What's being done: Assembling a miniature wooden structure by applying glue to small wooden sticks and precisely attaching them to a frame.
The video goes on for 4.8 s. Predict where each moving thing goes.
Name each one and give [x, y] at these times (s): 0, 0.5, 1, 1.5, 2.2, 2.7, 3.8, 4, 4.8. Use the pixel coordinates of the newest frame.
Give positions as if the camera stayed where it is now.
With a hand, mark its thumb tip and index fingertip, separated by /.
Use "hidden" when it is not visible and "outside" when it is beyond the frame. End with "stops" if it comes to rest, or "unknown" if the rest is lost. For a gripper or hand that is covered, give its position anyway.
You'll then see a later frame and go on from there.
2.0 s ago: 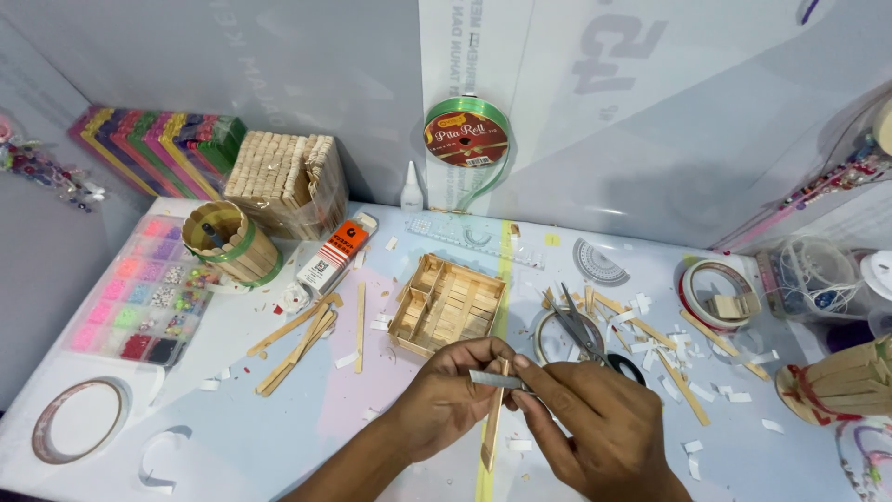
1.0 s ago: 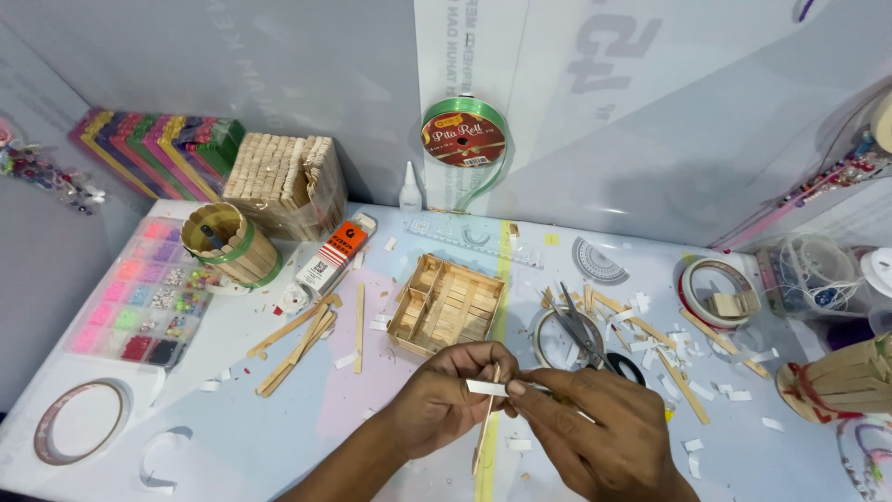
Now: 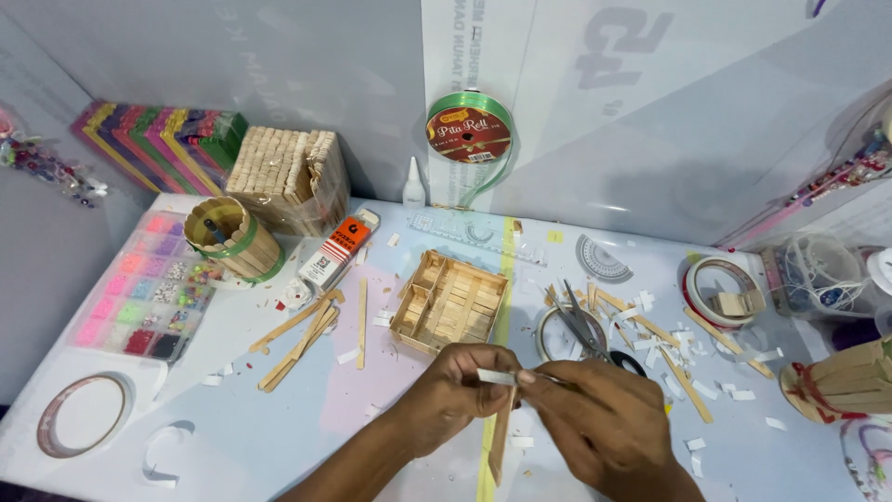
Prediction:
left hand: [513, 394]/[517, 384] [508, 390]/[512, 384] [503, 400]/[510, 388] [489, 410]/[506, 392] [486, 413]/[501, 393] [500, 386]/[508, 375] [486, 409]/[508, 390] [484, 410]/[506, 392] [502, 409]/[508, 395]
right hand: [532, 392]/[522, 375] [528, 406]/[522, 385] [528, 402]/[518, 390] [523, 405]/[517, 390] [523, 404]/[513, 392] [524, 402]/[520, 383] [525, 410]/[518, 392] stops

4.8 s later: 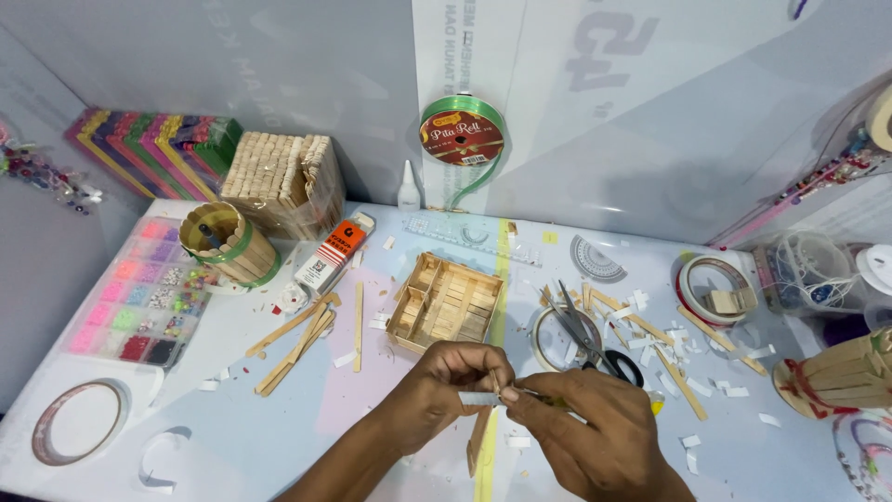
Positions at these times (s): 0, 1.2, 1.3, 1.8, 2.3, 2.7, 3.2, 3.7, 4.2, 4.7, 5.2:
narrow wooden stick panel: [481, 423] [480, 422] [481, 423] [481, 420] [478, 422] [478, 421] [475, 422] [477, 421] [473, 418] [484, 397] [477, 381]
yellow utility knife: [532, 396] [530, 395] [529, 396] [526, 394] [528, 394] [527, 394] [527, 393] [530, 396] [552, 371] [539, 356] [540, 378]
left hand: [498, 408]/[504, 394] [490, 407]/[497, 394] [491, 406]/[495, 393] [492, 406]/[494, 391] [490, 404]/[497, 394] [483, 410]/[494, 394] [487, 405]/[493, 393] [486, 409]/[496, 396] [485, 380]/[491, 388] [494, 357]/[499, 358] [487, 343]/[489, 345]
right hand: [521, 407]/[507, 390] [513, 406]/[504, 391] [514, 405]/[505, 390] [514, 399]/[500, 388] [515, 403]/[504, 389] [512, 402]/[500, 389] [513, 398]/[500, 387] [511, 399]/[500, 390] [555, 385]/[557, 367] [550, 361]/[525, 342] [540, 356]/[518, 356]

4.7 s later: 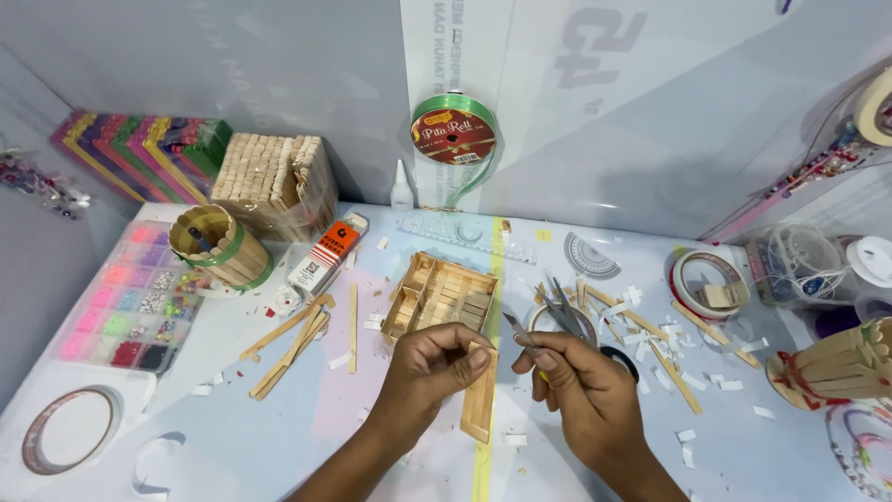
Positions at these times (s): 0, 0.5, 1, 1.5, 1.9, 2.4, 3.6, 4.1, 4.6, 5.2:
narrow wooden stick panel: [479, 395] [472, 378] [481, 373] [482, 389] [483, 398] [475, 390] [503, 340] [495, 359] [506, 355] [521, 363]
yellow utility knife: [534, 353] [535, 375] [542, 388] [551, 383] [532, 370] [537, 357] [587, 366] [585, 378] [595, 383] [613, 361]
left hand: [489, 355]/[494, 356] [481, 341]/[484, 343] [486, 342]/[483, 336] [488, 347]/[500, 333] [498, 357]/[504, 334] [489, 344]/[498, 340] [473, 348]/[470, 326] [474, 344]/[477, 330] [478, 351]/[477, 319] [494, 357]/[495, 333]
right hand: [544, 357]/[520, 339] [535, 353]/[513, 353] [524, 351]/[503, 355] [537, 347]/[532, 358] [526, 357]/[519, 370] [534, 349]/[525, 360] [525, 365]/[526, 365] [519, 374]/[517, 376] [538, 368]/[539, 355] [547, 355]/[546, 356]

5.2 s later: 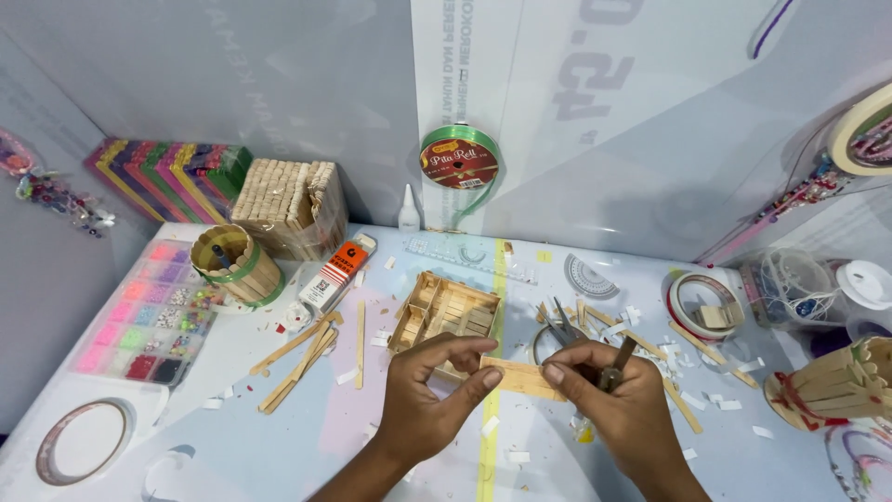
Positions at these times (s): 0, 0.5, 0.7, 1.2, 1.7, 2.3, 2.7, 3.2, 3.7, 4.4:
narrow wooden stick panel: [523, 378] [523, 376] [521, 371] [490, 377] [479, 392] [481, 413] [483, 427] stops
yellow utility knife: [610, 376] [610, 374] [611, 375] [570, 400] [572, 378] [550, 390] [534, 397] [536, 400] stops
left hand: [497, 370]/[497, 348] [499, 372]/[486, 338] [491, 366]/[491, 355] [473, 348]/[481, 339] [472, 352]/[484, 345] [482, 368]/[490, 377] [494, 380]/[497, 393] [496, 382]/[500, 397] stops
right hand: [547, 371]/[546, 372] [548, 370]/[548, 365] [548, 368]/[547, 362] [502, 411]/[508, 403] [545, 377]/[532, 395] [534, 395]/[537, 378] [507, 417]/[515, 398] [503, 415]/[512, 394] [513, 408]/[516, 388] [511, 408]/[519, 392]

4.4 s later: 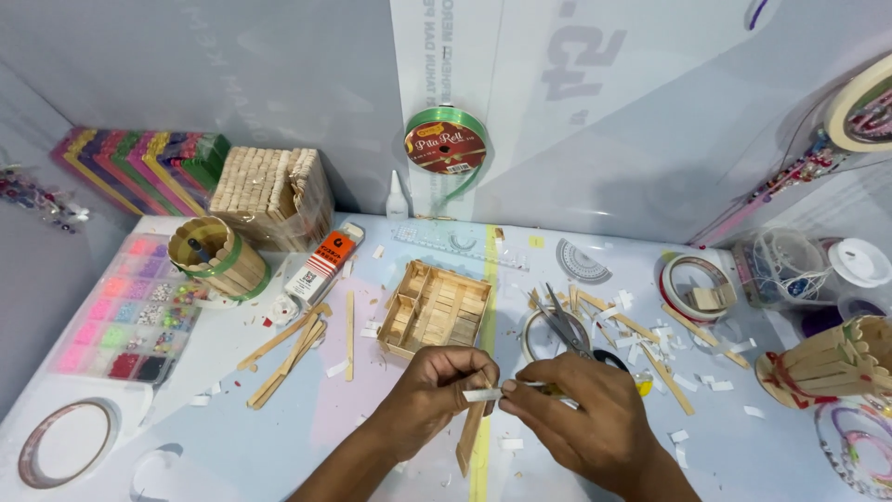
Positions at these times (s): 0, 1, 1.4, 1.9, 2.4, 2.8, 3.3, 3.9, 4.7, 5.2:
narrow wooden stick panel: [472, 423] [473, 421] [478, 418] [478, 392] [475, 391] [472, 410] [472, 413] [474, 411] [472, 416] [472, 420]
yellow utility knife: [535, 388] [532, 389] [533, 376] [549, 371] [537, 369] [522, 380] [522, 381] [524, 378] [536, 374] [529, 386]
left hand: [490, 375]/[495, 394] [486, 370]/[490, 387] [486, 373]/[497, 377] [479, 350]/[484, 355] [478, 351]/[483, 351] [480, 357]/[490, 363] [485, 362]/[491, 372] [484, 362]/[490, 372] [487, 375]/[493, 383] [486, 368]/[493, 383]
right hand: [504, 399]/[511, 383] [497, 404]/[507, 385] [520, 385]/[529, 375] [547, 354]/[538, 337] [521, 374]/[516, 359] [501, 393]/[507, 380] [497, 396]/[507, 382] [501, 392]/[507, 378] [507, 387]/[517, 373] [496, 403]/[506, 384]

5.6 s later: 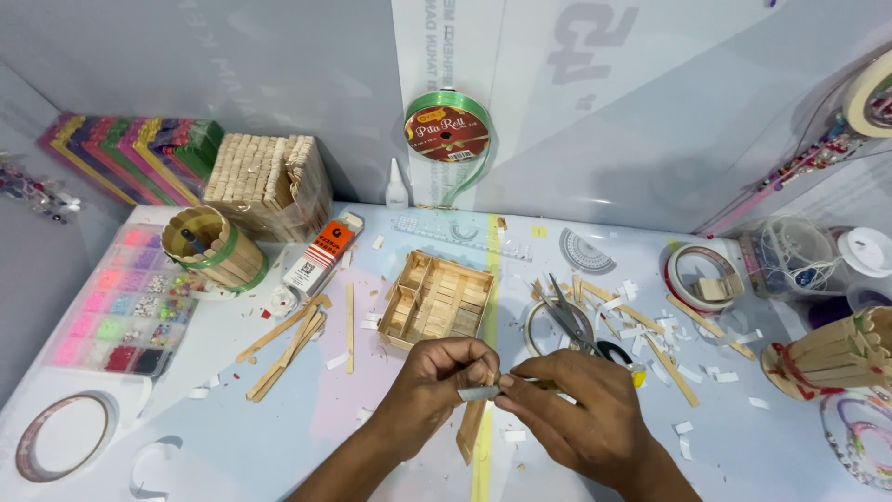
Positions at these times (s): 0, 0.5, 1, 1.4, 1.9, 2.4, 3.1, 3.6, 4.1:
narrow wooden stick panel: [474, 417] [472, 419] [473, 417] [474, 415] [485, 391] [497, 384] [489, 384] [492, 381] [483, 396]
yellow utility knife: [532, 385] [563, 348] [531, 380] [539, 376] [540, 346] [556, 367] [560, 356] [557, 364] [552, 362]
left hand: [490, 362]/[492, 383] [489, 374]/[494, 389] [489, 361]/[493, 379] [492, 370]/[495, 381] [486, 351]/[491, 344] [494, 356]/[500, 347] [485, 345]/[489, 337] [493, 349]/[492, 336] [484, 351]/[491, 357]
right hand: [499, 398]/[508, 379] [541, 359]/[547, 351] [501, 397]/[509, 377] [504, 391]/[514, 370] [546, 343]/[530, 351] [507, 363]/[508, 362] [518, 345]/[512, 350] [500, 364]/[505, 369] [543, 366]/[539, 353]

